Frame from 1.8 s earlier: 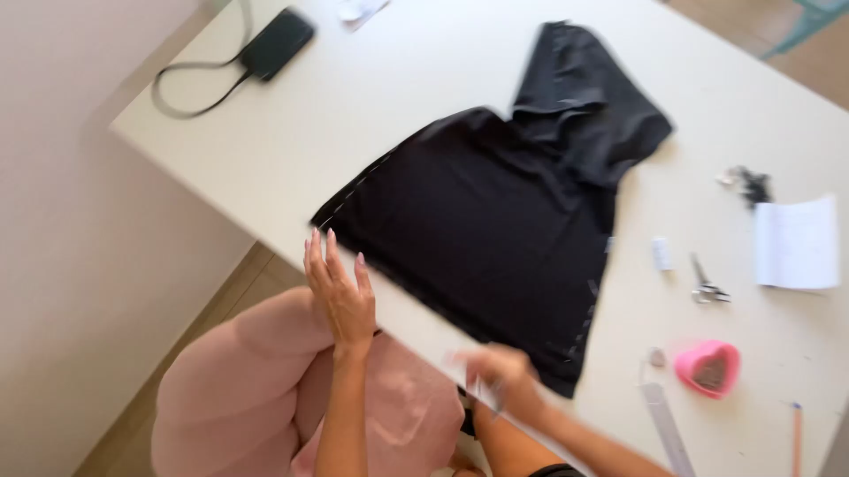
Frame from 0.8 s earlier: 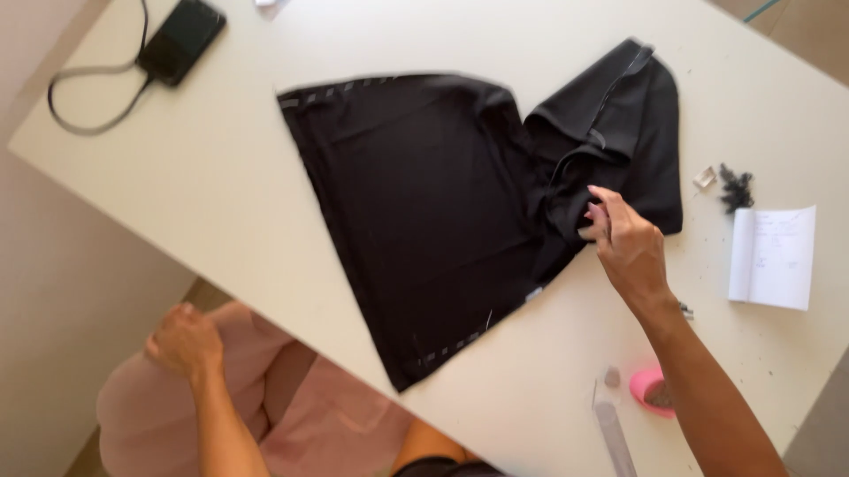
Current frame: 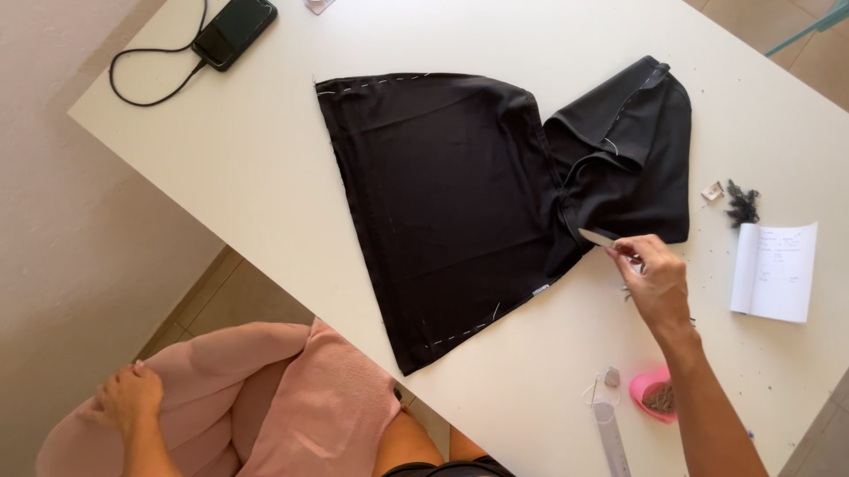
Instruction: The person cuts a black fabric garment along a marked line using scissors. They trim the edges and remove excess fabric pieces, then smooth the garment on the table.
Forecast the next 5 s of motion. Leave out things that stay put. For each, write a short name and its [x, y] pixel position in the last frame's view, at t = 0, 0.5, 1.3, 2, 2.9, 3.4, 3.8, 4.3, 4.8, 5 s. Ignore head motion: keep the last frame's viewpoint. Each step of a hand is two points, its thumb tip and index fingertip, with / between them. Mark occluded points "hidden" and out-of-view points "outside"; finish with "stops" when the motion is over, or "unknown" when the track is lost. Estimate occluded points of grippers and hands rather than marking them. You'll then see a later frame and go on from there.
black fabric garment: [488, 196] [488, 196] [488, 196] [488, 196] [480, 183] [480, 182] [481, 181] [480, 176] [475, 170] [473, 163]
large silver scissors: [610, 244] [594, 198] [589, 216] [422, 272] [335, 305] [335, 300] [336, 295] [336, 294] [338, 290] [351, 275]
pink padded chair: [206, 404] [174, 380] [174, 380] [174, 380] hidden hidden hidden hidden hidden hidden
left hand: [134, 359]/[126, 367] [388, 201]/[372, 170] [420, 88]/[421, 51] [333, 216]/[332, 192] [330, 228]/[335, 231] [337, 234]/[342, 237] [339, 232]/[341, 238] [339, 232]/[342, 238] [338, 206]/[339, 213] [340, 184]/[340, 194]
right hand: [609, 253]/[613, 246] [597, 206]/[603, 201] [591, 228]/[593, 221] [422, 278]/[426, 252] [309, 309]/[323, 307] [312, 303]/[322, 306] [313, 299]/[322, 302] [313, 297]/[322, 302] [313, 294]/[325, 297] [322, 276]/[334, 279]

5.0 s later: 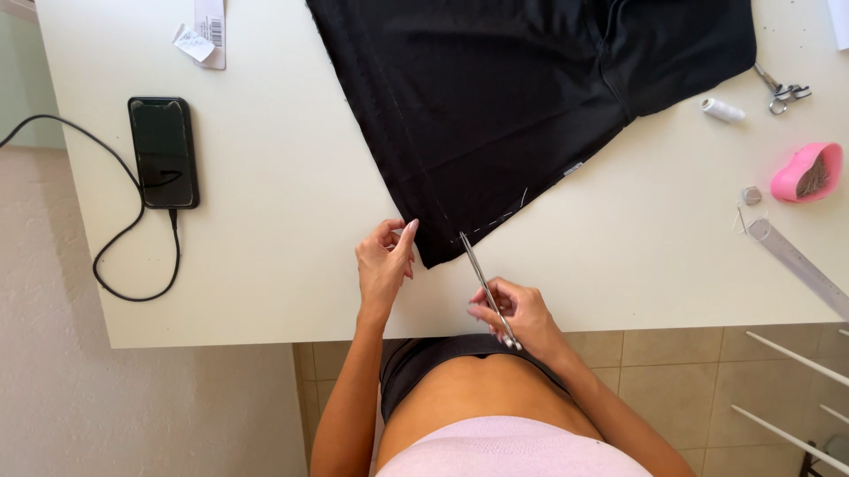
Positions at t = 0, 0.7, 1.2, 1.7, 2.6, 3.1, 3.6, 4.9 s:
black fabric garment: [507, 98] [507, 84] stops
large silver scissors: [488, 291] [451, 260] [451, 249] [452, 249] [442, 249] stops
left hand: [412, 223]/[414, 229] [414, 218]/[407, 215] [425, 219]/[415, 210] [412, 217]/[404, 208] [411, 223]/[400, 214] [401, 211]/[382, 190] [407, 221]/[394, 195] [405, 197]/[410, 180]
right hand: [470, 313]/[475, 304] [436, 276]/[444, 272] [436, 262]/[440, 263] [441, 263]/[443, 263] [432, 261]/[436, 263] stops

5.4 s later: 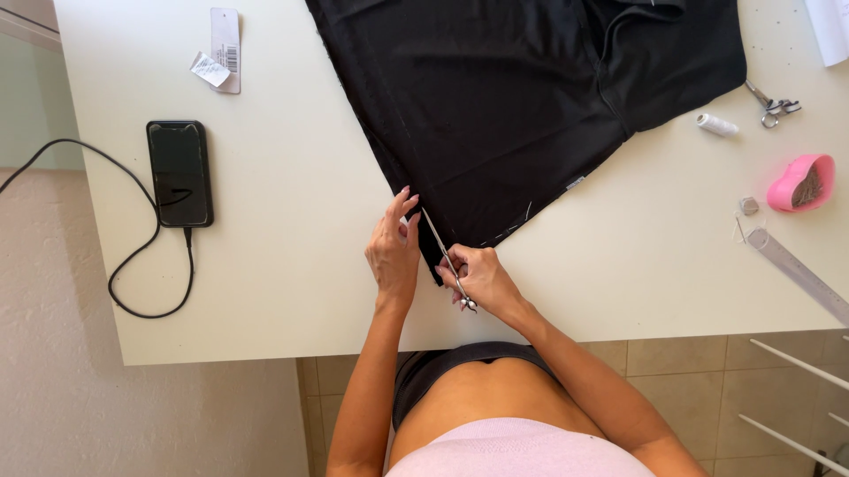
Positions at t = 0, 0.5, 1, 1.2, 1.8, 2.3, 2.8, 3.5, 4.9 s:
large silver scissors: [448, 261] [449, 256] [448, 256] [448, 257] [448, 256] [467, 249] [467, 249] [461, 255] [485, 255]
left hand: [414, 215]/[407, 191] [414, 215]/[409, 194] [416, 213]/[412, 200] [417, 214]/[411, 201] [416, 214]/[413, 203] [416, 214]/[414, 204] [414, 214]/[427, 202] [414, 215]/[435, 200] [413, 216]/[434, 201]
right hand: [437, 274]/[442, 273] [440, 270]/[444, 272] [440, 270]/[444, 272] [439, 270]/[444, 272] [439, 269]/[445, 272] [455, 262]/[458, 264] [454, 259]/[458, 262] [451, 266]/[455, 269] [473, 266]/[476, 268]

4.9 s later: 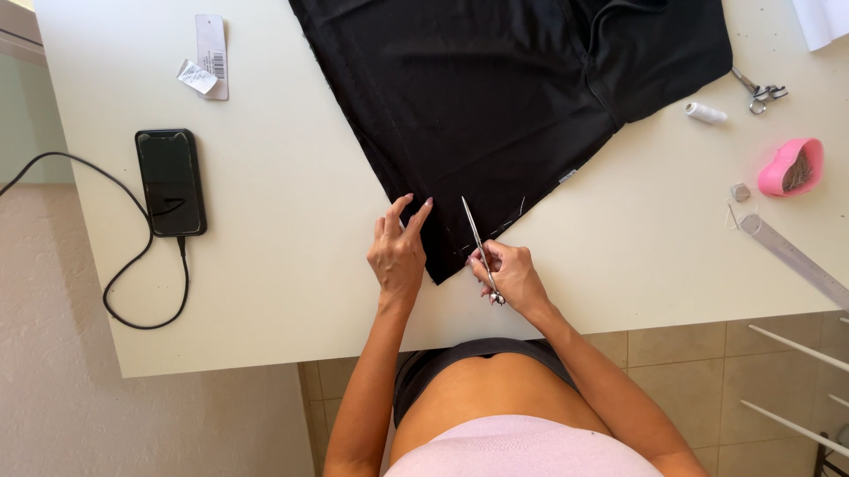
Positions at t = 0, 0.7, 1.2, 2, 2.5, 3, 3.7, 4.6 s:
black fabric garment: [495, 98] [495, 98] [495, 98] [495, 98] [500, 101] [501, 106] [500, 110] [504, 127]
large silver scissors: [482, 252] [481, 252] [481, 253] [481, 253] [481, 253] [457, 277] [474, 301] [478, 317]
left hand: [408, 216]/[428, 201] [407, 217]/[428, 202] [396, 229]/[388, 209] [426, 257]/[412, 240] [439, 251]/[426, 224] [428, 272]/[414, 257] [428, 262]/[425, 265] [440, 277]/[439, 280]
right hand: [469, 263]/[473, 266] [468, 264]/[473, 267] [469, 264]/[472, 269] [469, 265]/[473, 269] [469, 263]/[473, 268] [447, 290]/[452, 292] [467, 316]/[470, 317] [469, 332]/[470, 329]

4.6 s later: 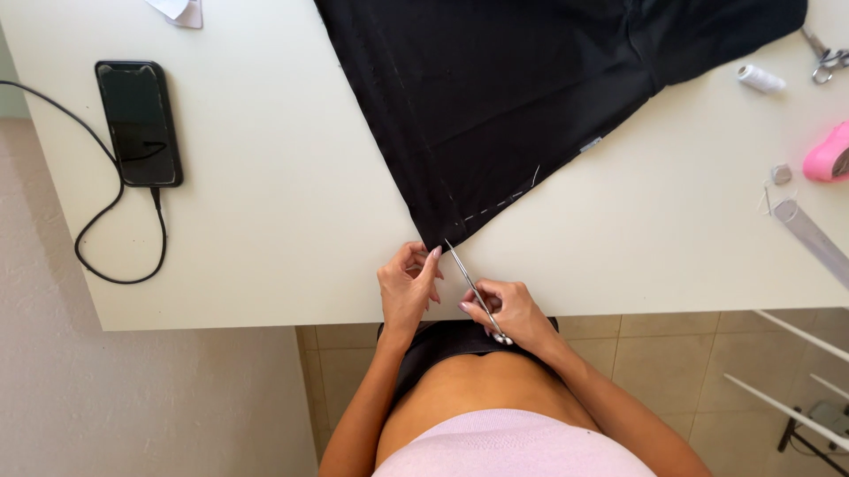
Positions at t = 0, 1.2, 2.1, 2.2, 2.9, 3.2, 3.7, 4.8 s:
large silver scissors: [476, 293] [473, 291] [474, 290] [474, 288] [495, 304] [488, 292] [480, 287] [466, 274]
right hand: [465, 308]/[466, 305] [458, 308]/[465, 306] [456, 308]/[465, 306] [455, 307]/[463, 305] [477, 322]/[484, 320] [471, 309]/[476, 311] [464, 305]/[470, 306] [450, 295]/[457, 291]

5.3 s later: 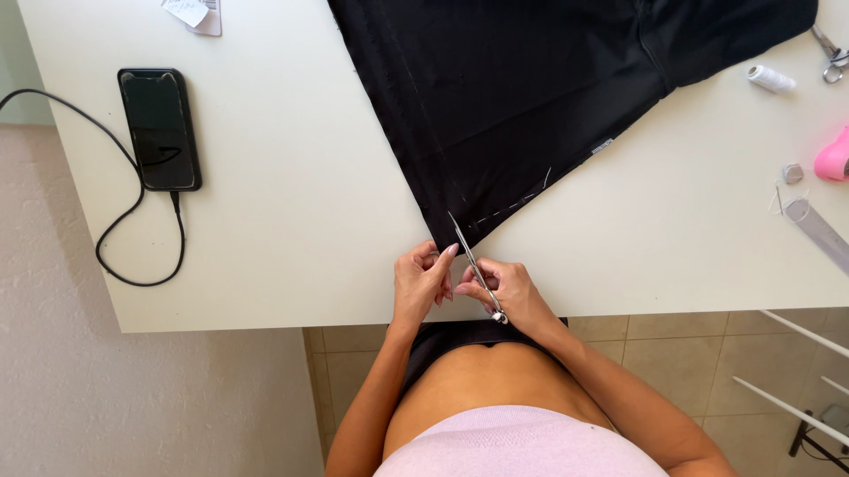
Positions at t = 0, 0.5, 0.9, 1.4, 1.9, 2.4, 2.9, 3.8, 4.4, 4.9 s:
black fabric garment: [537, 85] [537, 85] [536, 83] [536, 84] [537, 82] [537, 81] [535, 77] [537, 68] [533, 22] [532, 38]
large silver scissors: [476, 268] [472, 257] [469, 254] [465, 246] [460, 235] [455, 226] [450, 214] [446, 203] stops
left hand: [453, 249]/[456, 254] [453, 251]/[456, 255] [453, 250]/[455, 256] [453, 253]/[455, 257] [452, 253]/[456, 258] [454, 250]/[455, 267] [455, 253]/[457, 262] [446, 249]/[452, 244] [398, 143]/[400, 144] [413, 161]/[418, 170]
right hand: [460, 289]/[467, 286] [455, 278]/[463, 278] [452, 271]/[460, 273] [448, 262]/[457, 267] [437, 253]/[450, 257] [434, 243]/[445, 247] [432, 230]/[441, 234] [427, 219]/[436, 221] [428, 229]/[436, 225] [422, 225]/[432, 222]

